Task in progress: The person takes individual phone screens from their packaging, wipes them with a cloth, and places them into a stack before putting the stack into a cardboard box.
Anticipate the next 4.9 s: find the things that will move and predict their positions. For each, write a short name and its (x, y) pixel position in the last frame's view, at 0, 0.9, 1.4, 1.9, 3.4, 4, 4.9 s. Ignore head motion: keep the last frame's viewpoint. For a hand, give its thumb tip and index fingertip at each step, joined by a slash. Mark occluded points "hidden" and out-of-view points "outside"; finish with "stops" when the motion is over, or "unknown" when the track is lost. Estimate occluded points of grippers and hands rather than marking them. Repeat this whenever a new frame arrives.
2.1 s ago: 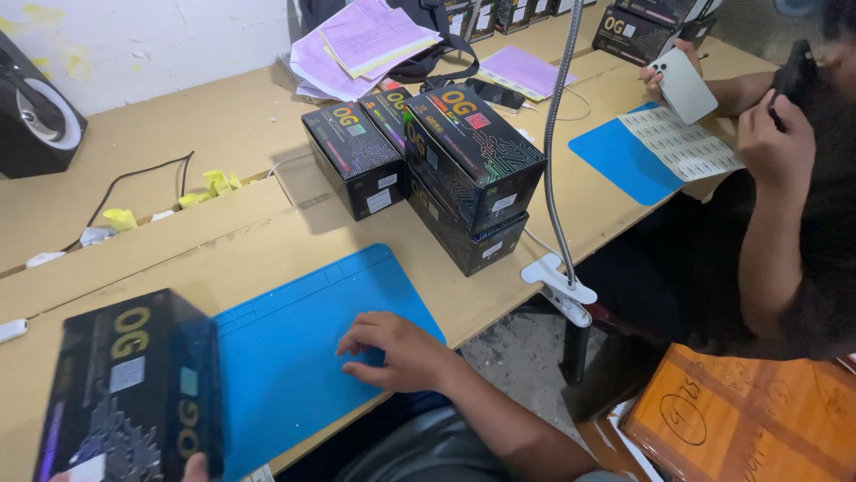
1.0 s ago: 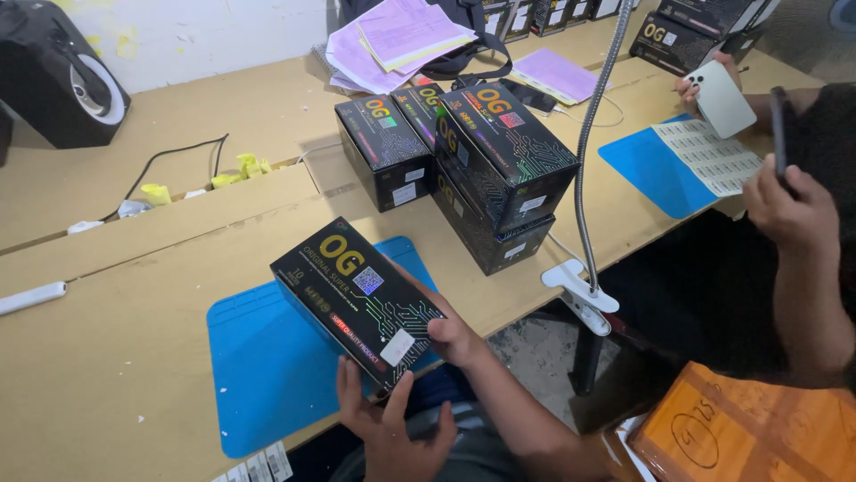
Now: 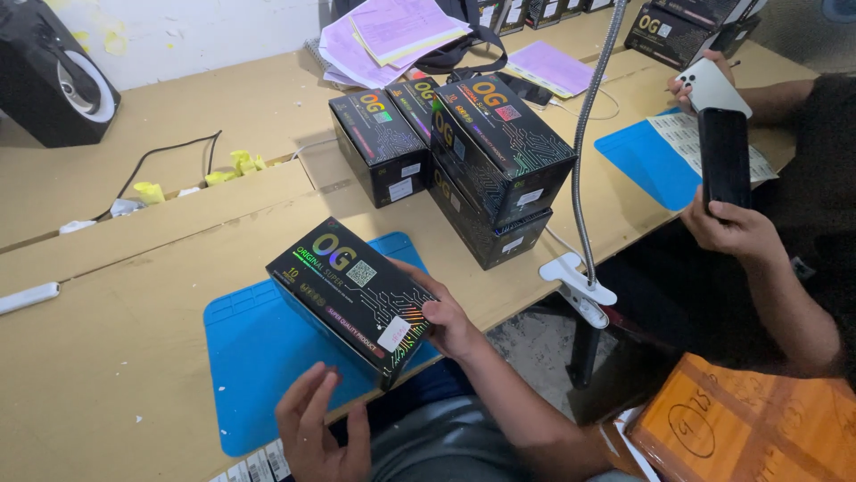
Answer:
black OG cardboard box: (354, 297) (338, 322) (308, 319) (292, 324) (304, 320) (320, 312) (318, 310)
left hand: (360, 403)/(334, 377) (342, 395)/(319, 366) (336, 403)/(305, 372) (343, 408)/(301, 376) (359, 417)/(332, 385) (345, 430)/(305, 389) (296, 429)/(230, 393)
right hand: (422, 306)/(383, 264) (411, 323)/(365, 282) (373, 288)/(325, 272) (353, 280)/(298, 276) (328, 351)/(266, 276) (343, 340)/(279, 273) (346, 338)/(287, 273)

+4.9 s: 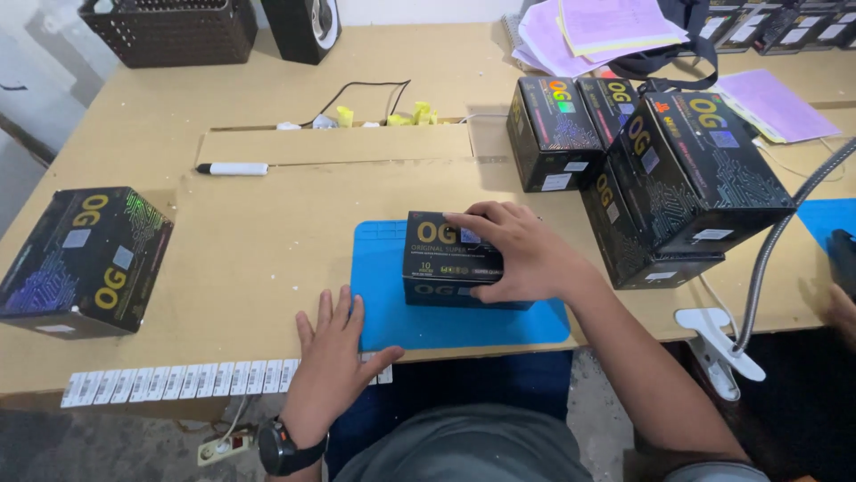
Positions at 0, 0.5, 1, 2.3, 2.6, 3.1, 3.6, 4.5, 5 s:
left hand: (403, 349)/(361, 299) (399, 344)/(356, 296) (397, 343)/(354, 296) (397, 325)/(347, 285) (397, 324)/(349, 286) (402, 328)/(356, 289) (405, 329)/(358, 288) (462, 334)/(437, 265) (462, 335)/(440, 279)

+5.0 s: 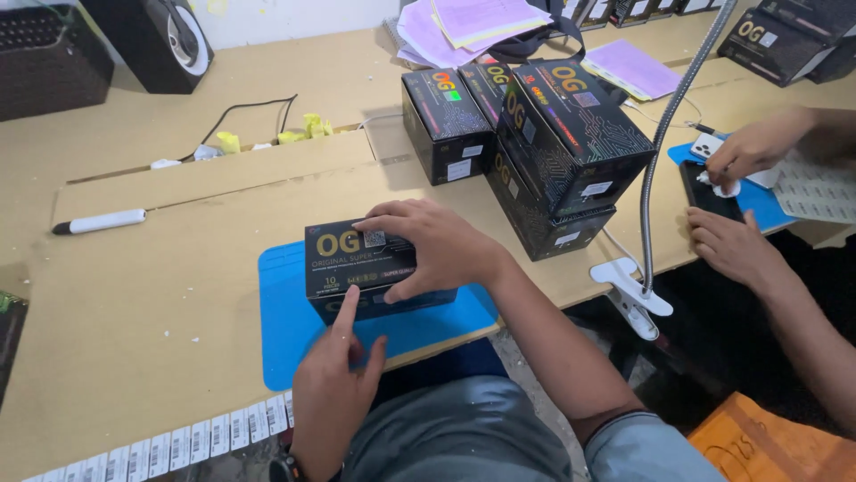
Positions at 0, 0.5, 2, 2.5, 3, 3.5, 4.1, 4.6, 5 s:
black OG cardboard box: (374, 270) (378, 271) (379, 258) (381, 267) (378, 251) (378, 251) (337, 265) (336, 275) (331, 283)
stack of black screen packets: hidden hidden hidden (380, 258) (380, 258) (378, 255) (340, 275) (335, 271) (315, 287)
left hand: (387, 345)/(352, 292) (397, 346)/(353, 296) (405, 256)/(369, 213) (388, 222)/(363, 209) (291, 213)/(325, 196) (291, 280)/(299, 234) (250, 326)/(249, 264) (250, 348)/(232, 293) (372, 360)/(336, 300)
right hand: (382, 300)/(356, 229) (370, 287)/(351, 223) (404, 273)/(386, 241) (404, 298)/(385, 243) (446, 268)/(439, 222) (433, 290)/(461, 225) (409, 285)/(420, 221) (421, 272)/(434, 218) (335, 252)/(331, 238)

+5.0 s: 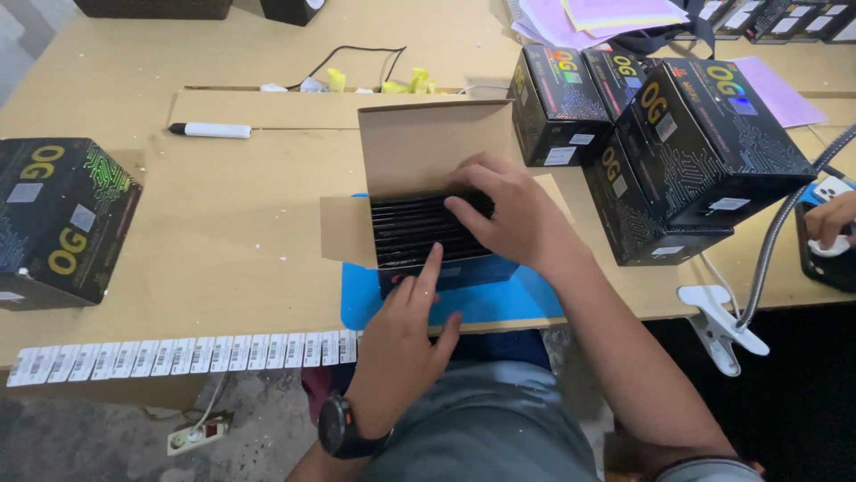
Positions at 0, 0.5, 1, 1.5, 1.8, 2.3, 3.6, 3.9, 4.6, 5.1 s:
black OG cardboard box: (439, 230) (434, 227) (433, 228) (439, 231) (438, 234) (439, 238) (474, 262) (317, 238) (217, 215) (180, 224)
stack of black screen packets: (428, 230) (423, 232) (419, 232) (427, 235) (427, 235) (431, 238) hidden (511, 243) (310, 222) (269, 228)
left hand: (459, 315)/(440, 248) (482, 312)/(452, 243) (478, 303)/(452, 247) (474, 305)/(464, 260) (473, 306)/(462, 263) (479, 322)/(464, 272) (448, 351)/(384, 252) (280, 319)/(218, 237) (137, 257)/(150, 229) (112, 245)/(131, 223)
right hand: (452, 202)/(450, 187) (428, 210)/(435, 207) (428, 206)/(433, 209) (432, 206)/(437, 207) (425, 222)/(437, 195) (458, 271)/(436, 203) (484, 299)/(469, 242) (540, 266)/(512, 230) (299, 201)/(299, 222) (244, 209)/(289, 230)

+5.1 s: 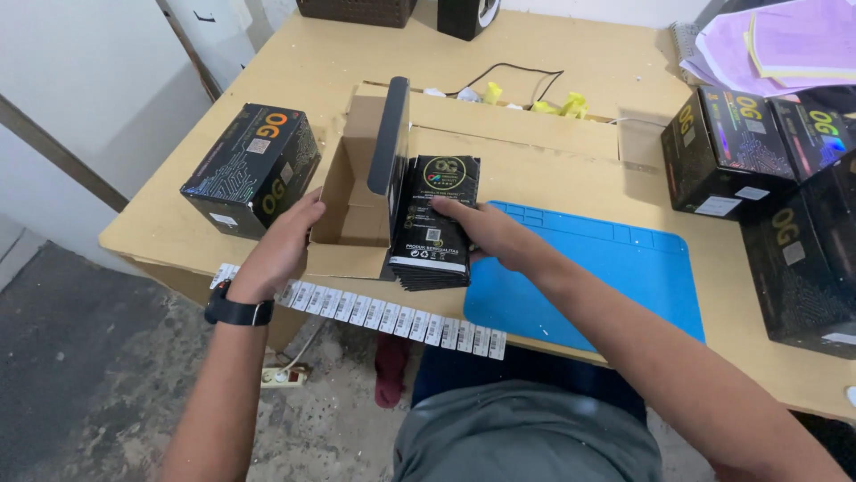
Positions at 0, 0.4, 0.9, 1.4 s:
right hand: (425, 198)/(442, 224) (433, 221)/(474, 206) (421, 250)/(465, 217) (430, 226)/(469, 208)

